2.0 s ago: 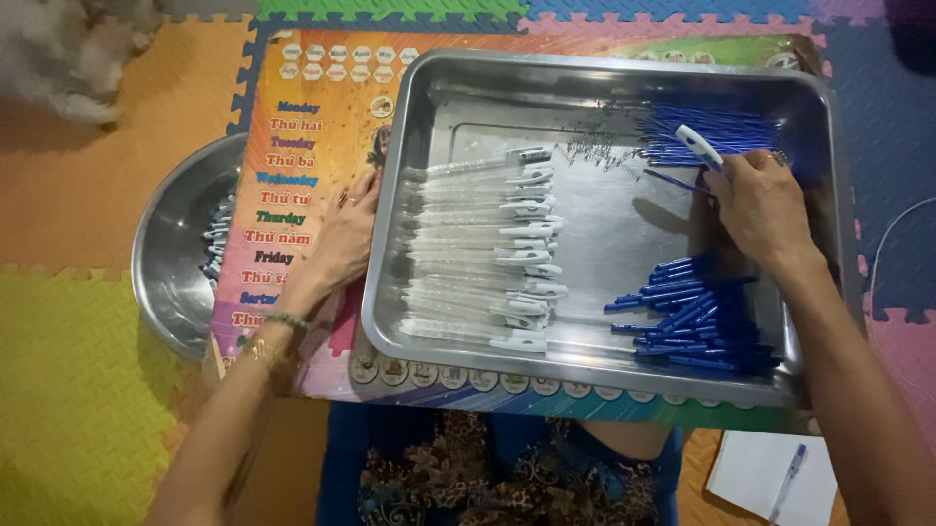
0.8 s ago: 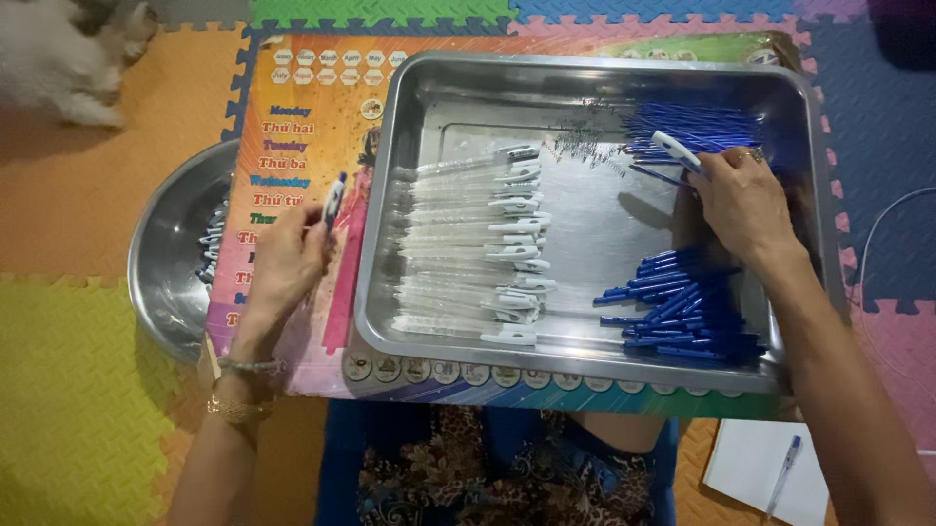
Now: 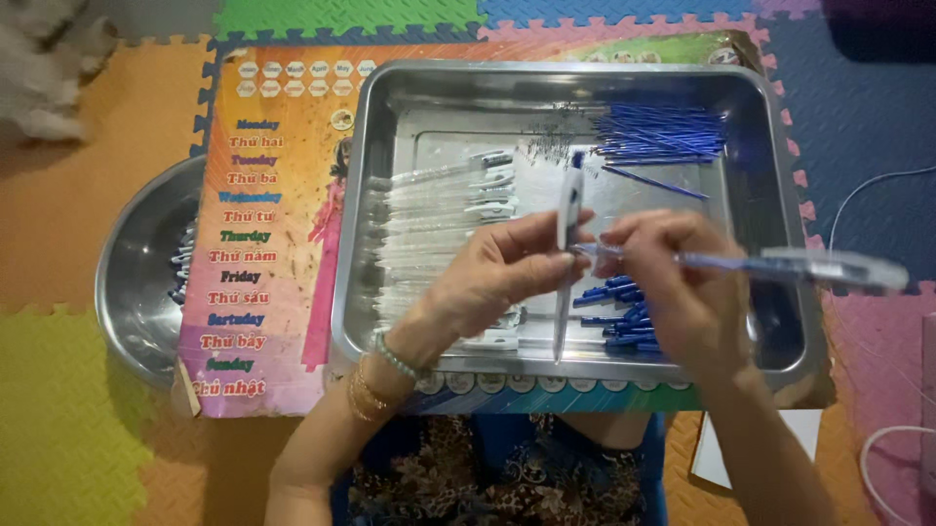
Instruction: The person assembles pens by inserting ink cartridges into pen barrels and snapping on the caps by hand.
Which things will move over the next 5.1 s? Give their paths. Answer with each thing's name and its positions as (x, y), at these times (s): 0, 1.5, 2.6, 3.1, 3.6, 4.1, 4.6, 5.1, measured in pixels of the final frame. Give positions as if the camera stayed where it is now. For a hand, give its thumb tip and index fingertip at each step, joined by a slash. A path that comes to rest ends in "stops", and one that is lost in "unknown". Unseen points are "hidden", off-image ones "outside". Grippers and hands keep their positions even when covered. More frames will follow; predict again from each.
blue and white click pen: (746, 264) (626, 505) (699, 464) (665, 479) (728, 480) (652, 354) (632, 373) (607, 433)
clear pen with white clip: (567, 256) (545, 394) (552, 401) (549, 399) (535, 398) (543, 399) (537, 395) (512, 411)
left hand: (567, 267)/(589, 220) (548, 399)/(563, 344) (553, 417)/(565, 361) (548, 409)/(564, 360) (538, 409)/(553, 354) (548, 395)/(576, 366) (548, 392)/(568, 357) (529, 406)/(563, 391)
right hand: (634, 236)/(622, 251) (565, 431)/(574, 415) (596, 408)/(622, 409) (570, 423)/(601, 425) (665, 444)/(635, 437) (591, 351)/(595, 393) (590, 349)/(595, 363) (577, 383)/(585, 393)

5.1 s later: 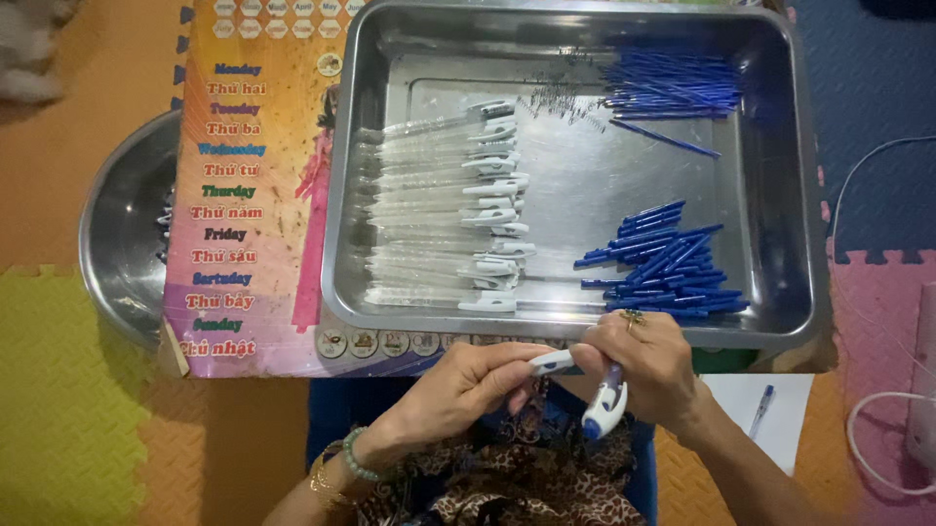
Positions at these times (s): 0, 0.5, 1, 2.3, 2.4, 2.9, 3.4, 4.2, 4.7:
blue and white click pen: (608, 394) (634, 459) (625, 410) (806, 281) (786, 251) (689, 320) (837, 187) (654, 132) (695, 135)
clear pen with white clip: (512, 371) (509, 396) (506, 385) (506, 348) (499, 345) (513, 359) (495, 368) (496, 128) (544, 37)
thin blue ink refill: hidden hidden hidden (574, 328) (571, 324) (599, 330) (698, 254) hidden hidden
blue plastic pen plunger: hidden hidden hidden (707, 297) (718, 265) hidden hidden hidden hidden
left hand: (529, 367)/(565, 352) (534, 387)/(559, 413) (538, 384)/(553, 401) (562, 339)/(568, 333) (551, 339)/(556, 325) (579, 345)/(590, 337) (551, 344)/(570, 347) (525, 139)/(533, 125) (556, 51)/(539, 74)
right hand: (580, 344)/(587, 355) (574, 414)/(581, 381) (579, 368)/(600, 386) (747, 275)/(744, 323) (747, 248)/(739, 290) (638, 353)/(623, 306) (757, 225)/(744, 249) (657, 146)/(657, 139) (686, 153)/(681, 140)

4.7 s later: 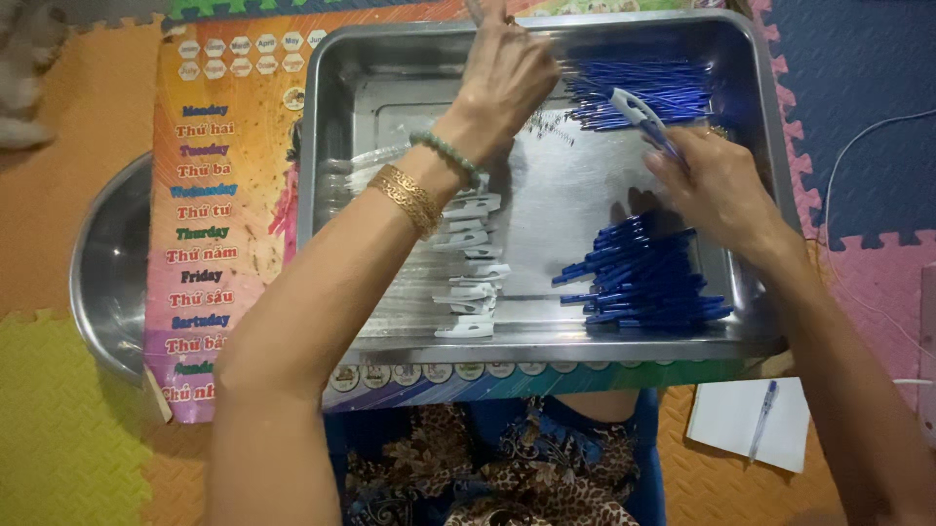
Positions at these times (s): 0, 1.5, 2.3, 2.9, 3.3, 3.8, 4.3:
blue and white click pen: (661, 139) (688, 279) (685, 278) (514, 476) (628, 428) (712, 337) (672, 354)
clear pen with white clip: hidden (297, 173) (322, 371) (393, 339) (514, 370) (510, 366) (507, 359)
left hand: (518, 64)/(503, 88) (324, 169)/(343, 134) (326, 376)/(311, 345) (406, 360)/(403, 339) (474, 396)/(463, 379) (523, 390)/(542, 345) (508, 363)/(536, 317)
right hand: (654, 158)/(649, 144) (661, 283)/(677, 264) (657, 283)/(676, 261) (489, 409)/(466, 407) (561, 401)/(554, 379) (704, 353)/(610, 340) (564, 340)/(575, 335)

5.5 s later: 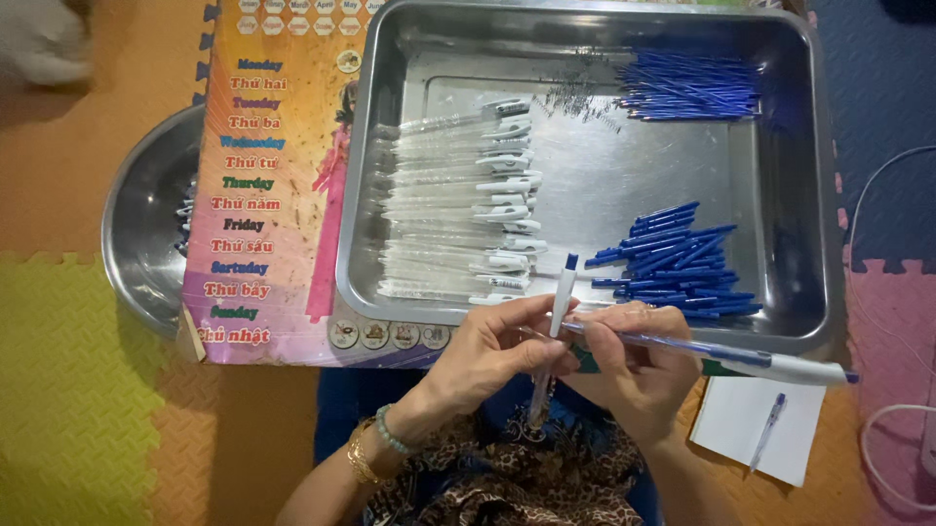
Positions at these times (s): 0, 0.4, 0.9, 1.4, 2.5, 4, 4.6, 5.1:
blue and white click pen: (709, 351) (714, 358) (719, 369) (647, 436) (821, 256) (753, 253) (753, 127) (727, 124)
clear pen with white clip: (553, 343) (560, 353) (562, 356) (558, 355) (520, 378) (491, 235) (456, 211) (491, 110)
thin blue ink refill: hidden hidden hidden hidden hidden (609, 265) (679, 136) (677, 140)
left hand: (560, 346)/(579, 301) (567, 357)/(590, 315) (571, 361)/(590, 318) (567, 361)/(579, 322) (554, 375)/(584, 336) (477, 236)/(479, 235) (459, 221)/(464, 206) (521, 120)/(495, 118)
right hand: (594, 328)/(610, 324) (604, 334)/(626, 329) (607, 334)/(629, 341) (566, 367)/(581, 364) (758, 254)/(726, 279) (663, 281)/(642, 277) (735, 144)/(744, 159) (739, 134)/(737, 162)

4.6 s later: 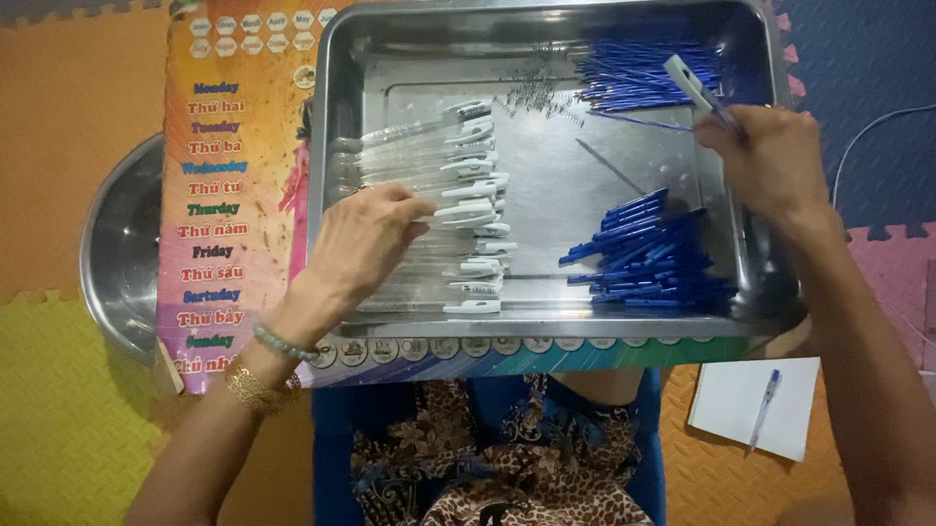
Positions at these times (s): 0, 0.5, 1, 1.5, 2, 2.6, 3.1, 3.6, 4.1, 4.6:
blue and white click pen: (717, 108) (690, 108) (647, 116) (663, 120) (652, 111) (641, 119) (742, 81) (773, 356) (668, 288) (550, 157)
clear pen with white clip: (424, 218) (450, 113) (487, 47) (500, 77) (432, 139) hidden hidden hidden hidden hidden
thin blue ink refill: (643, 123) (642, 128) (638, 130) (634, 132) (630, 134) (630, 145) (665, 132) stops
left hand: (428, 228)/(432, 212) (481, 121)/(456, 121) (513, 61)/(492, 61) (515, 101)/(495, 95) (502, 174)/(495, 149) (585, 135)/(584, 126) (507, 71)/(510, 71) (190, 316)/(177, 293) (244, 261)/(245, 233) (261, 252)/(253, 220)
right hand: (700, 127)/(711, 141) (702, 116)/(704, 144) (671, 130)/(658, 123) (669, 133)/(660, 133) (650, 131)/(657, 144) (638, 145)/(651, 135) (723, 103)/(726, 108) (821, 381)/(792, 360) (623, 260)/(616, 235) (508, 150)/(506, 135)

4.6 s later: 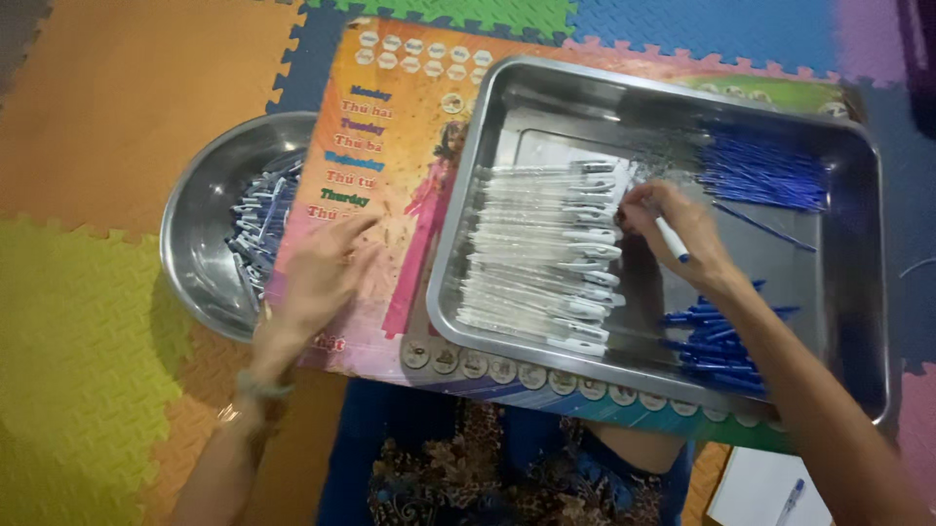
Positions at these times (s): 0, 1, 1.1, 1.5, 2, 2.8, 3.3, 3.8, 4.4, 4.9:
blue and white click pen: (661, 225) (772, 383) (770, 382) (759, 365) (783, 357) (788, 345) (779, 370) (769, 368) (755, 378) (745, 383)
handful of blue and white pens: hidden hidden hidden hidden (269, 255) (165, 259) (389, 204) (423, 218) (424, 202) (424, 202)
clear pen with white clip: hidden hidden hidden hidden hidden hidden hidden hidden (391, 243) (395, 266)
left hand: (383, 247)/(383, 217) (270, 229)/(258, 234) (282, 212)/(272, 216) (324, 185)/(317, 181) (316, 223)/(308, 209) (188, 259)/(168, 234) (369, 209)/(369, 160) (417, 191)/(414, 197) (392, 237)/(367, 217) (400, 241)/(394, 218)
right hand: (623, 210)/(621, 196) (747, 355)/(754, 336) (745, 353)/(755, 336) (728, 343)/(738, 334) (751, 356)/(751, 352) (759, 331)/(764, 333) (743, 323)/(751, 325) (740, 331)/(748, 328) (727, 337)/(737, 332) (718, 355)/(732, 332)

